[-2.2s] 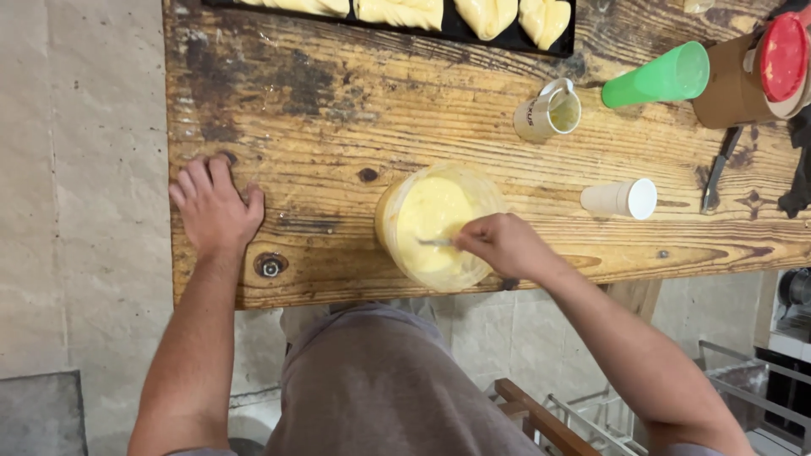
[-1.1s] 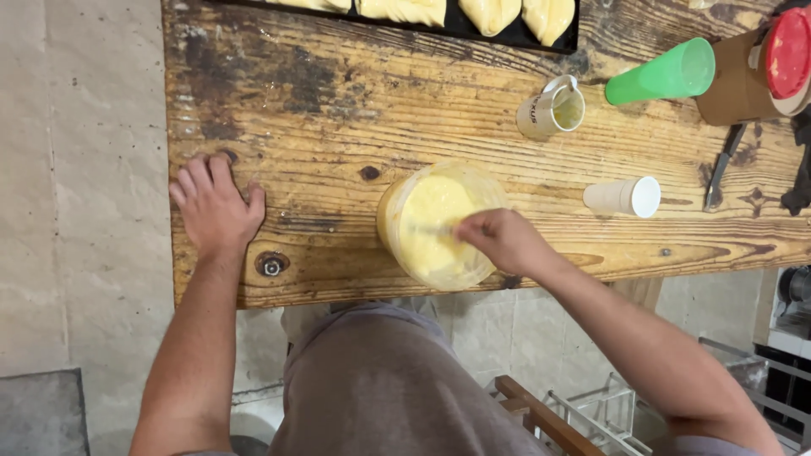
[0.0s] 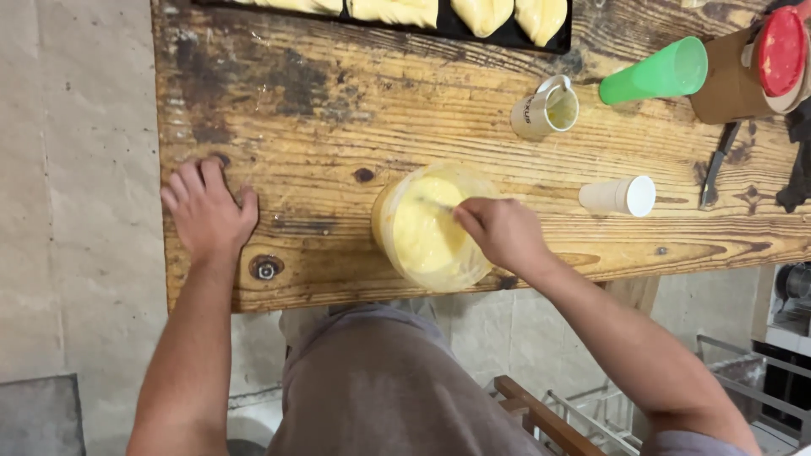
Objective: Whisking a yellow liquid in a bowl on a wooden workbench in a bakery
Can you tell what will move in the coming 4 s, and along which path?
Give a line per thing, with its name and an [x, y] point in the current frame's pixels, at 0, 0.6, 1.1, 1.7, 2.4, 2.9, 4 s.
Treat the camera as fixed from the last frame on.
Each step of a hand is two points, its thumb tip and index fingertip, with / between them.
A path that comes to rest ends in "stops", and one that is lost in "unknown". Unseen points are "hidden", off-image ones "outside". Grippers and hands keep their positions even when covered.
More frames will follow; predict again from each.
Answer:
metal spoon: [441, 206] [434, 206] [447, 222] [441, 213] [454, 230] [450, 245] hidden
right hand: [456, 214]/[457, 222] [450, 210]/[452, 219] [452, 227]/[458, 238] [456, 220]/[464, 231] [461, 232]/[464, 238] [457, 247]/[459, 251] [427, 253]/[444, 256]

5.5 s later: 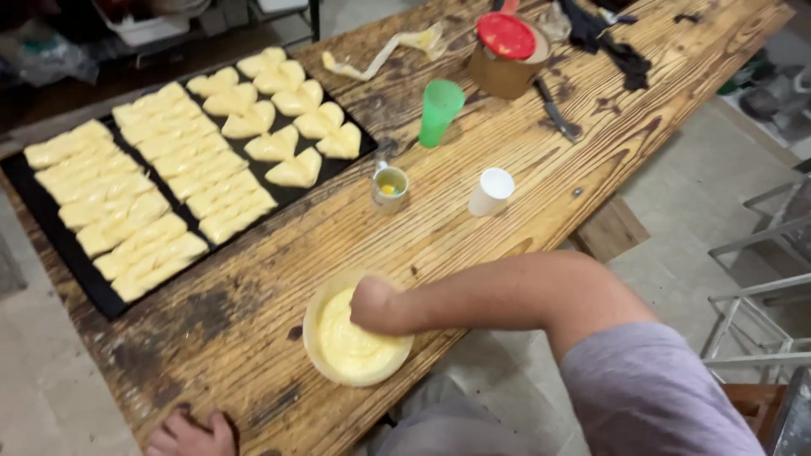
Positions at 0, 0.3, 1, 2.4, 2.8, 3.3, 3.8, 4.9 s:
metal spoon: hidden hidden hidden [386, 326] [360, 316] [356, 325] [359, 315] [374, 315]
right hand: [372, 322]/[371, 320] [363, 347]/[368, 344] [373, 334]/[380, 332] [385, 313]/[404, 318] [371, 318]/[388, 322] [368, 330]/[383, 334] [365, 319]/[383, 321] [384, 316]/[398, 319]

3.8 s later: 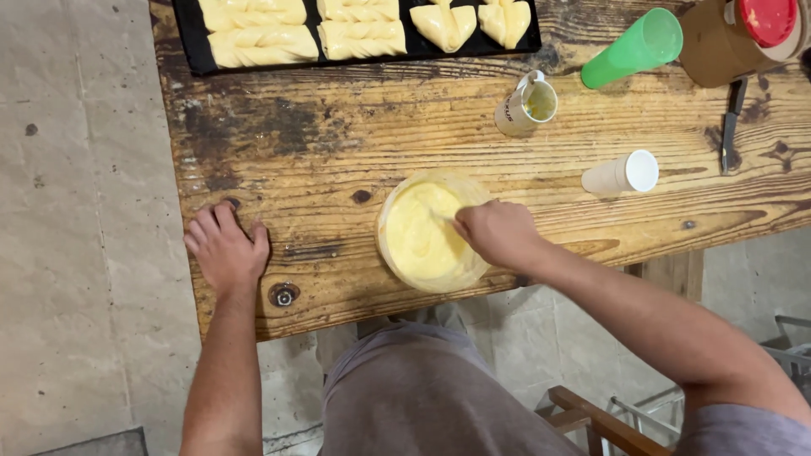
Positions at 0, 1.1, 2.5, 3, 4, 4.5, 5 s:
metal spoon: [447, 218] [461, 226] [408, 233] [417, 220] [433, 224] [433, 249] [429, 220]
left hand: [258, 227]/[230, 211] [257, 225]/[230, 211] [257, 225]/[229, 211] [257, 225]/[230, 212] [257, 226]/[231, 212] [259, 227]/[232, 214] [263, 236]/[243, 224]
right hand: [453, 226]/[466, 237] [472, 234]/[481, 244] [418, 235]/[427, 242] [435, 222]/[441, 233] [448, 229]/[456, 241] [452, 246]/[462, 257] [448, 220]/[443, 221]

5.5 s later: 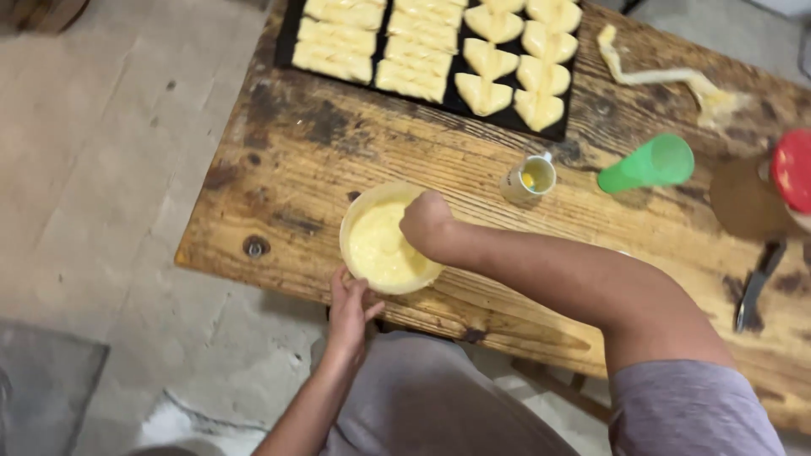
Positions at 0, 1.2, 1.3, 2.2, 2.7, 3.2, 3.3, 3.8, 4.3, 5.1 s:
metal spoon: hidden hidden [384, 227] [382, 223] [389, 227] [396, 232] [382, 221] [392, 216] [403, 212] [414, 241]
translucent plastic tub of yellow mixture: [394, 238] [388, 219] [387, 217] [389, 215] [387, 218] [389, 218] [389, 223] [388, 223] [385, 222] [387, 216]
left hand: [363, 279]/[345, 266] [333, 205]/[343, 207] [333, 207]/[342, 206] [327, 210]/[334, 204] [327, 209]/[333, 206] [324, 211]/[334, 206] [324, 214]/[330, 208] [322, 212]/[328, 209] [321, 217]/[331, 210] [324, 206]/[330, 209]
right hand: [408, 228]/[414, 234] [408, 232]/[415, 230] [396, 228]/[404, 230] [390, 225]/[398, 228] [396, 212]/[404, 213] [397, 223]/[410, 220] [384, 215]/[401, 217] [399, 219]/[413, 210] [405, 212]/[417, 206] [415, 233]/[426, 236]

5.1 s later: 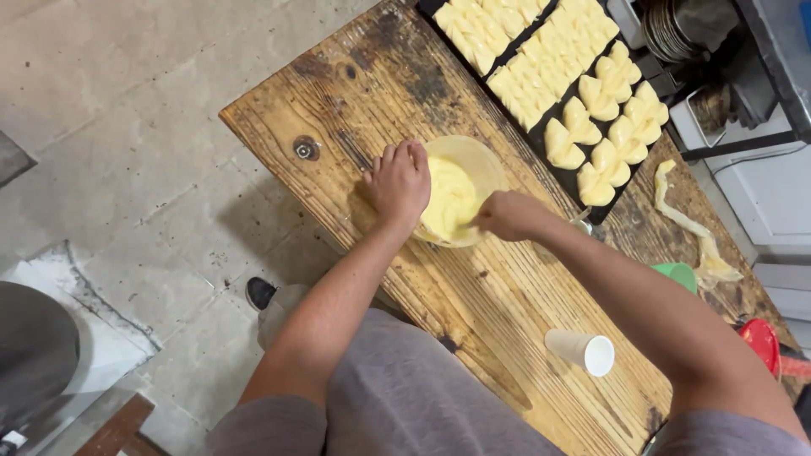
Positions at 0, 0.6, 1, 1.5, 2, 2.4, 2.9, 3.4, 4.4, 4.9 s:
metal spoon: [466, 225] [439, 188] [446, 205] [457, 205] [472, 204] [475, 211] [486, 196] [476, 188] [449, 178] [427, 166]
left hand: [416, 145]/[413, 153] [414, 144]/[413, 154] [414, 143]/[413, 156] [414, 146]/[413, 153] [229, 269]/[251, 273] outside [177, 421]/[198, 416] [216, 311]/[245, 310] [398, 219]/[415, 221] [362, 154]/[387, 153]
right hand: [475, 219]/[478, 227] [445, 195]/[448, 204] [456, 199]/[459, 202] [464, 202]/[471, 207] [487, 207]/[496, 215] [491, 212]/[495, 219] [502, 196]/[509, 204] [478, 185]/[494, 207] [467, 179]/[479, 185] [439, 172]/[447, 180]

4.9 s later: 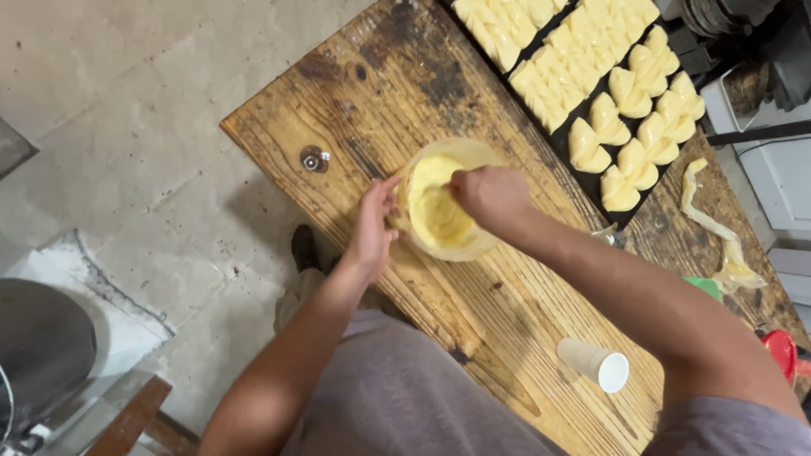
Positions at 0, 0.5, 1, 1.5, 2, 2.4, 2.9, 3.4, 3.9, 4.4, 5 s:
metal spoon: [444, 187] [469, 213] [458, 176] [450, 172] [442, 169] [435, 166] [478, 162] [447, 227] [451, 161] hidden hidden
left hand: [376, 183]/[402, 175] [419, 215]/[403, 202] [430, 229]/[405, 209] [427, 228]/[402, 208] [429, 231]/[404, 214] stops
right hand: [456, 196]/[465, 202] [488, 214]/[491, 226] [475, 186]/[481, 195] [465, 211]/[470, 219] [445, 196]/[444, 202] [458, 184]/[456, 188] [498, 177]/[507, 187] [470, 219]/[477, 225] [462, 183]/[467, 190] [472, 214]/[473, 221] [478, 205]/[486, 213]

